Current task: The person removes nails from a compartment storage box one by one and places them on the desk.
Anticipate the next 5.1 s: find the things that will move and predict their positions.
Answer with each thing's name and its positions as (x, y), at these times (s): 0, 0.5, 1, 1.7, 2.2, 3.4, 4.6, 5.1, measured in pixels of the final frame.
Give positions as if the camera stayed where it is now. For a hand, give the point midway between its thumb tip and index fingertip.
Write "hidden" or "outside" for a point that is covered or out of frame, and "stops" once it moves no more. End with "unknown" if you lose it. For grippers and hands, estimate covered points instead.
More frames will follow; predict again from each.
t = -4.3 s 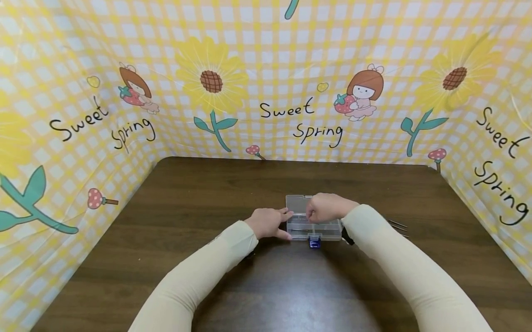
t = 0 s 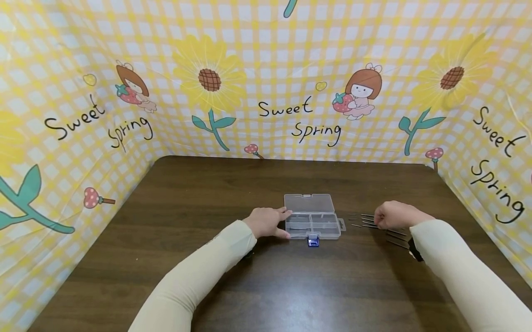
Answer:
thin metal nail: hidden hidden hidden hidden hidden (292, 226) (313, 222) (327, 221)
right hand: (368, 226) (339, 221) (312, 220) (296, 227) (294, 231) (290, 229) (310, 222) (324, 221)

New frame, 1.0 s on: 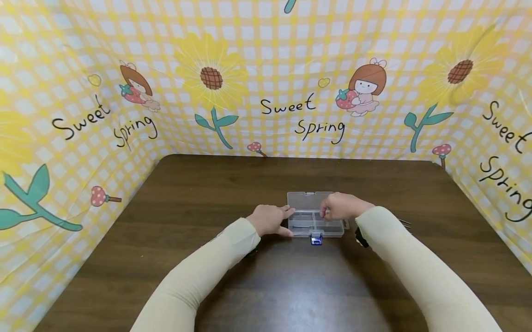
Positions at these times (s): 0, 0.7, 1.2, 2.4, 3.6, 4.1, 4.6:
thin metal nail: hidden hidden hidden (295, 224) (316, 220) (329, 219) (346, 223)
right hand: (315, 218) (299, 225) (296, 229) (293, 227) (313, 221) (326, 220) (346, 220)

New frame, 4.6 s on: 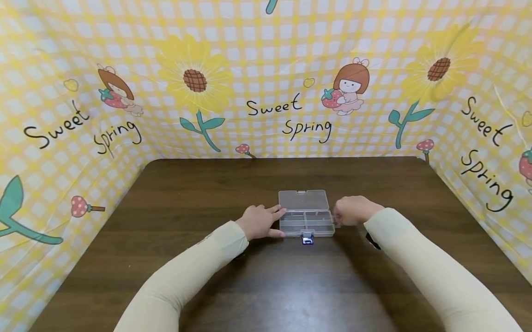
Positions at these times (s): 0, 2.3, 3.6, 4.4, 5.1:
thin metal nail: (336, 221) (386, 241) (386, 242) stops
right hand: (336, 219) (383, 242) (380, 240) (368, 232) (339, 223)

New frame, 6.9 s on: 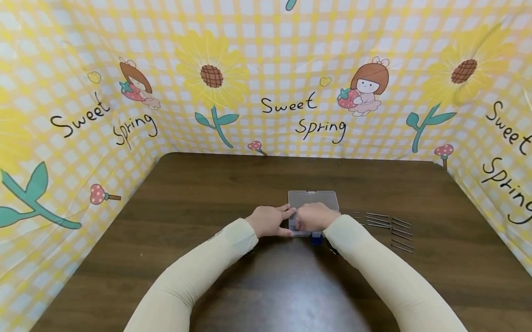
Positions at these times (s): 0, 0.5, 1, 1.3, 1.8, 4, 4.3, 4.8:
thin metal nail: hidden hidden hidden (297, 225) (307, 221) (401, 238) stops
right hand: (291, 229) (292, 228) (293, 228) (293, 227) (303, 222) (398, 238) stops

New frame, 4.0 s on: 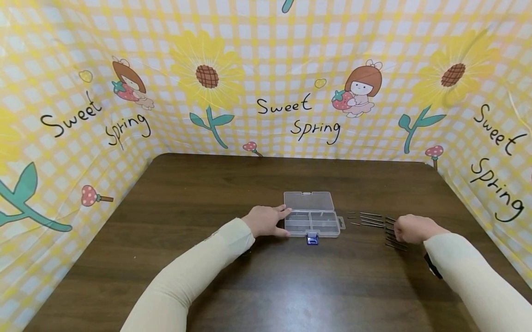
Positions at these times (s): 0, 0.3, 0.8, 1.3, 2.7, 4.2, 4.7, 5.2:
right hand: (392, 237) (393, 238) (393, 237) (379, 229) (314, 215) (288, 229) stops

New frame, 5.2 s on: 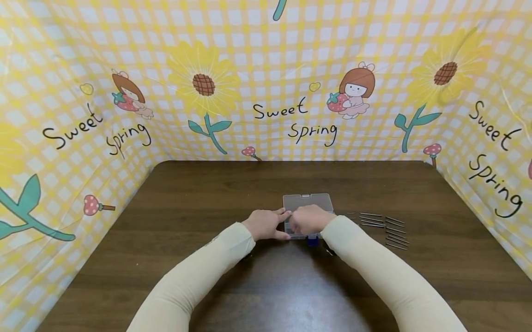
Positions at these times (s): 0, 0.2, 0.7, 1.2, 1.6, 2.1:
thin metal nail: (293, 228) (298, 226) (320, 218) (344, 220) (367, 234) hidden
right hand: (288, 231) (291, 228) (312, 217) (335, 221) (356, 235) unknown

